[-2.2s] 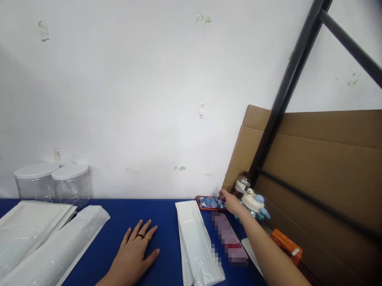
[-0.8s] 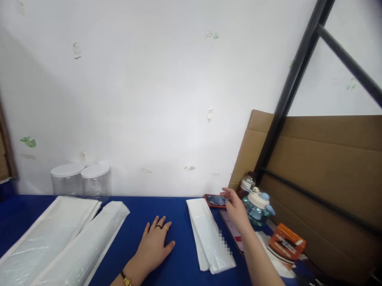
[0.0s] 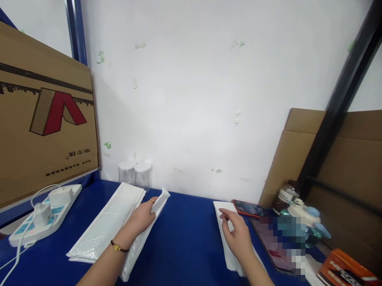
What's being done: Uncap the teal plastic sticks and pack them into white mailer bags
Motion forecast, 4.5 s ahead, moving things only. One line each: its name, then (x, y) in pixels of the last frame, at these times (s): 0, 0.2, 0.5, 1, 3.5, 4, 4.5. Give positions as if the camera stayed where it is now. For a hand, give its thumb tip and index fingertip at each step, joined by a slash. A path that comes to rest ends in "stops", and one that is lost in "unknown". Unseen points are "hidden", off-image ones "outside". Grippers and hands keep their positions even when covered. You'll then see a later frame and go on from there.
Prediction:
white bubble mailer bag: (145, 232) (173, 230) (202, 220) (204, 218) hidden (168, 203) (187, 201)
left hand: (153, 213)/(161, 198) (181, 213)/(185, 199) (200, 225)/(188, 197) (193, 229)/(194, 218) unknown
right hand: (224, 219)/(220, 211) (213, 217)/(211, 206) (215, 209)/(213, 204) (225, 209)/(217, 206) (198, 207)/(196, 218) (247, 196)/(243, 203) (201, 220)/(210, 230)

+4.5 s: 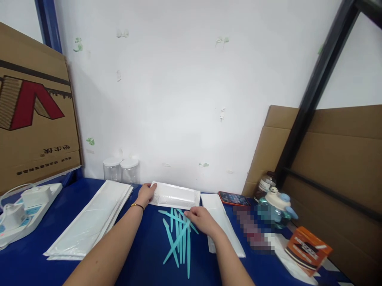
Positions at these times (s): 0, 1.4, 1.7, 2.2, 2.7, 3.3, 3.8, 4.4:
teal plastic stick: hidden (187, 220) (181, 216) (179, 219) (178, 226) (176, 228) stops
clear plastic cap: hidden hidden hidden (184, 201) (182, 205) (194, 222) (192, 227) (192, 227)
left hand: (157, 183)/(153, 186) (171, 209)/(174, 203) (172, 227)/(173, 204) (174, 212)/(174, 203) (184, 224)/(180, 226) (178, 225)/(177, 220) (159, 240)/(158, 236) (171, 223)/(170, 228)
right hand: (186, 212)/(194, 221) (166, 233)/(166, 224) (184, 217)/(184, 214) (183, 210)/(186, 213) (190, 200)/(189, 205) (198, 225)/(197, 220) (195, 211)/(194, 212) (178, 210)/(178, 216)

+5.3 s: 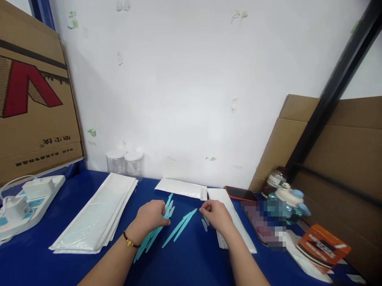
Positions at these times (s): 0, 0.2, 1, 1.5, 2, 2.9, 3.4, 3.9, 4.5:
teal plastic stick: hidden (168, 221) (179, 226) (175, 229) (175, 229) hidden hidden hidden hidden
teal plastic stick: hidden hidden hidden (166, 220) (172, 213) (171, 228) (171, 228) hidden hidden
teal plastic stick: hidden hidden hidden hidden hidden (169, 208) (168, 206) (179, 212) (171, 226)
teal plastic stick: hidden hidden hidden hidden hidden hidden hidden (141, 213) (159, 209)
clear plastic cap: hidden (175, 211) (198, 200) (204, 219) hidden hidden hidden hidden hidden
clear plastic cap: hidden hidden hidden (177, 209) (179, 211) (201, 224) (199, 228) stops
clear plastic cap: hidden hidden hidden hidden hidden (173, 205) (176, 204) (202, 200) (203, 220)
left hand: (168, 220)/(163, 213) (171, 219)/(168, 214) (188, 214)/(182, 220) (175, 213)/(173, 213) (169, 213)/(171, 216) (167, 209)/(167, 205) (167, 204)/(166, 208) (182, 212)/(179, 216) (157, 209)/(157, 204)
right hand: (204, 209)/(203, 212) (202, 209)/(202, 212) (200, 198)/(199, 202) (204, 219)/(205, 215) (197, 208)/(197, 209) (202, 216)/(202, 215) (199, 208)/(199, 211) (202, 198)/(201, 202) (204, 213)/(204, 213)

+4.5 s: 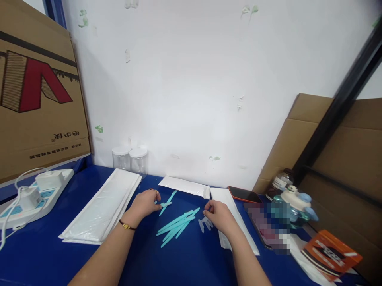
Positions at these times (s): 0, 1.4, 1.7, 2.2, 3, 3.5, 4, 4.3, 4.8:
teal plastic stick: (161, 206) (173, 216) (173, 216) hidden hidden hidden hidden hidden hidden
teal plastic stick: hidden (151, 214) (154, 215) (179, 227) (178, 216) hidden hidden hidden hidden
teal plastic stick: hidden hidden hidden (140, 216) (140, 216) (146, 210) (179, 211) (175, 208) hidden
clear plastic cap: (168, 204) (203, 218) hidden hidden hidden hidden hidden hidden hidden
clear plastic cap: hidden (160, 212) (161, 212) (191, 205) (202, 226) hidden hidden hidden hidden
clear plastic cap: hidden hidden hidden (152, 204) (152, 204) (155, 205) (192, 205) (208, 209) hidden
left hand: (160, 206)/(159, 201) (164, 207)/(164, 203) (151, 216)/(153, 214) (190, 214)/(191, 226) (185, 216)/(184, 214) (146, 212)/(146, 209) (191, 209)/(187, 213) (182, 208)/(179, 211) (170, 203)/(168, 201)
right hand: (206, 212)/(206, 212) (205, 213)/(207, 214) (203, 210)/(205, 213) (193, 205)/(190, 207) (206, 228)/(211, 226) (205, 208)/(211, 216) (193, 199)/(190, 202) (206, 205)/(206, 207) (207, 211)/(207, 213)

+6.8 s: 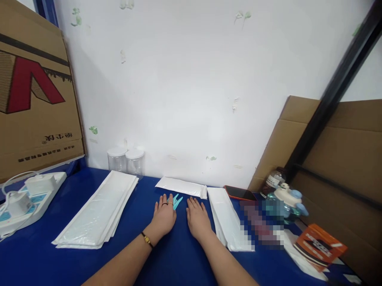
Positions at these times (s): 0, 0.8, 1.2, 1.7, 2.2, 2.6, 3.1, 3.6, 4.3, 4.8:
teal plastic stick: hidden hidden hidden hidden hidden hidden hidden (156, 218) (177, 210) (176, 211)
teal plastic stick: hidden (155, 215) (168, 195) (180, 200) (181, 201) (182, 207) (185, 231) stops
clear plastic cap: hidden (196, 223) (193, 216) (200, 198) (199, 201) (195, 207) (201, 233) (203, 237) stops
clear plastic cap: hidden hidden hidden hidden hidden hidden hidden (196, 213) (195, 205) (190, 207)
left hand: (173, 211)/(170, 196) (156, 213)/(157, 213) (165, 199)/(167, 201) (177, 199)/(175, 203) (176, 201)/(175, 204) (179, 205)/(178, 209) (175, 214)/(176, 215) (159, 212)/(158, 210) (176, 209)/(174, 211) (176, 211)/(174, 213)
right hand: (189, 209)/(187, 200) (200, 227)/(199, 224) (197, 219)/(197, 219) (204, 197)/(207, 199) (202, 199)/(206, 200) (195, 205)/(199, 208) (201, 232)/(203, 232) (199, 215)/(197, 217) (199, 200)/(201, 200) (193, 206)/(197, 206)

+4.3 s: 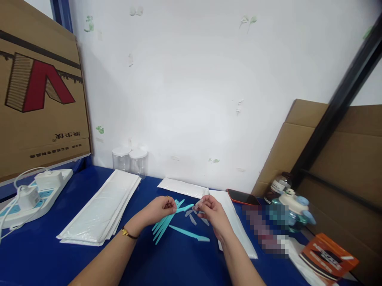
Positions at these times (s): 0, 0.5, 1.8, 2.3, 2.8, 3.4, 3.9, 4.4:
teal plastic stick: hidden hidden (161, 218) (169, 212) (176, 213) (176, 212) (180, 218) (180, 235)
teal plastic stick: (178, 211) (177, 212) (177, 239) stops
clear plastic cap: (196, 207) (192, 209) (196, 236) stops
clear plastic cap: hidden hidden (193, 211) (198, 203) (195, 205) (194, 206) (190, 214) (193, 230)
left hand: (177, 210)/(175, 212) (177, 212)/(175, 214) (162, 210)/(162, 213) (170, 209)/(168, 210) (177, 214)/(175, 216) (178, 214)/(175, 216) (180, 221)/(178, 222) (163, 212)/(162, 211)
right hand: (200, 202)/(202, 202) (194, 208)/(198, 208) (196, 214)/(195, 215) (198, 203)/(200, 201) (198, 201)/(200, 202) (197, 203)/(199, 204) (193, 213)/(195, 213) (197, 217)/(196, 218)

